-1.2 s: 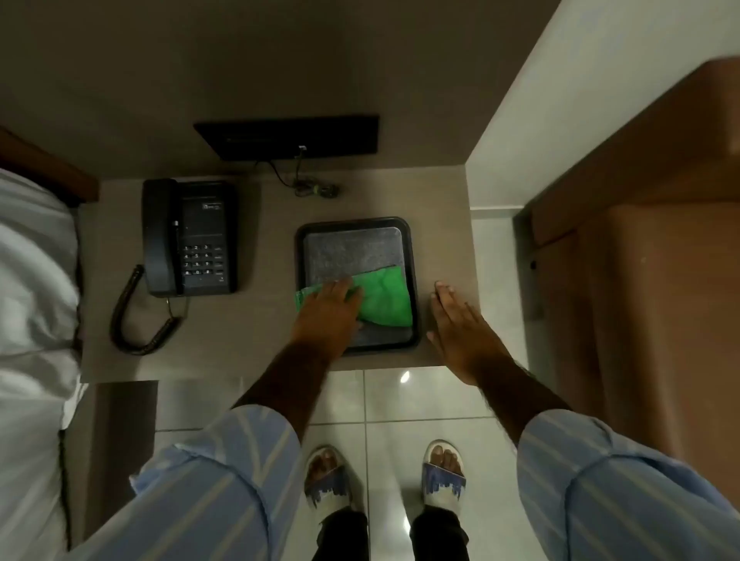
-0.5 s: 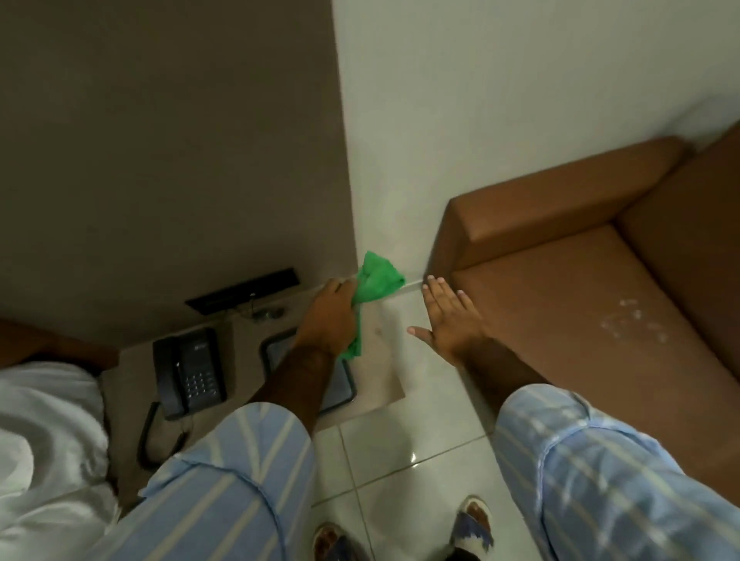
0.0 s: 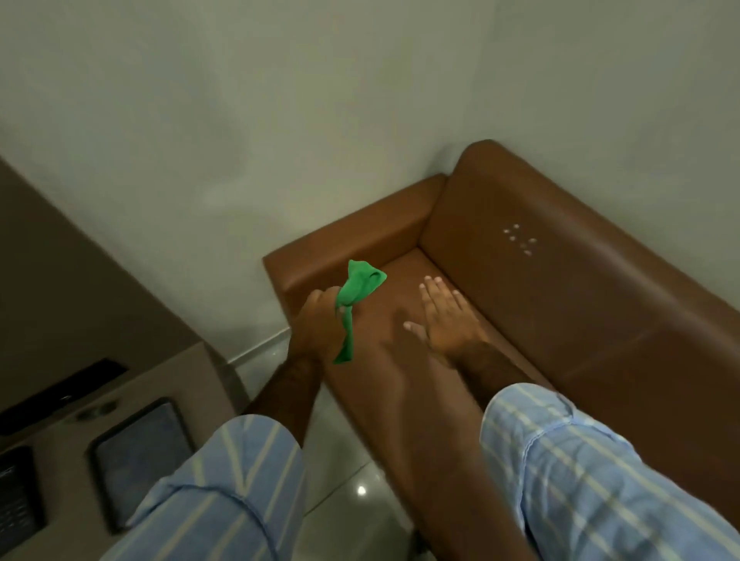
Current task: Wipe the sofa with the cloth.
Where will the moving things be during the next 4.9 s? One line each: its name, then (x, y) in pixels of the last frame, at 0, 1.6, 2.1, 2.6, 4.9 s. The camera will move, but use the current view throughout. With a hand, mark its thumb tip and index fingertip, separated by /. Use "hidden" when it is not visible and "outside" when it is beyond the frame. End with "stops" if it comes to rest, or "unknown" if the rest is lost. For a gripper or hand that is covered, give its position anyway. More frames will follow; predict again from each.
green cloth: (353, 296) (472, 227) (427, 278) (483, 348) (497, 281)
left hand: (339, 307)/(342, 298) (478, 234)/(467, 230) (423, 285)/(416, 276) (476, 351)/(484, 346) (502, 275)/(491, 271)
right hand: (404, 319)/(423, 282) (568, 219)/(568, 198) stops

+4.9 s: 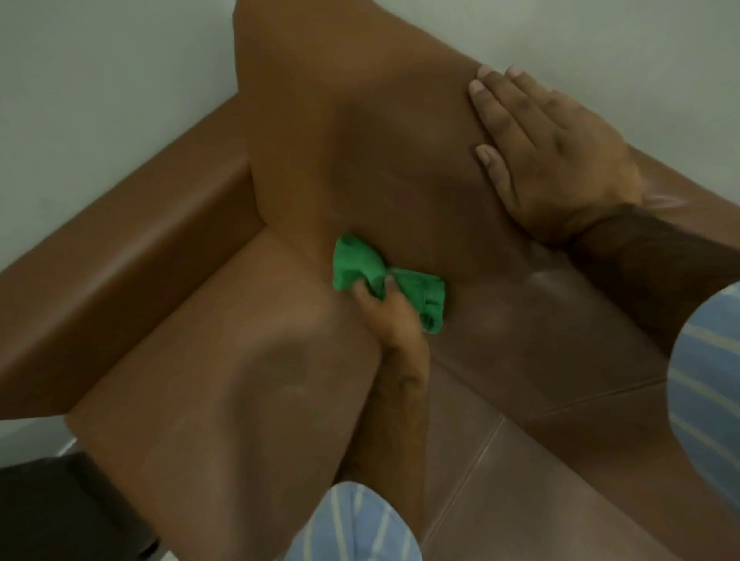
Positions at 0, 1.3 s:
green cloth: (385, 281) (94, 505)
left hand: (389, 270)/(373, 263) outside/(74, 516)
right hand: (486, 139)/(490, 72) (92, 465)/(127, 378)

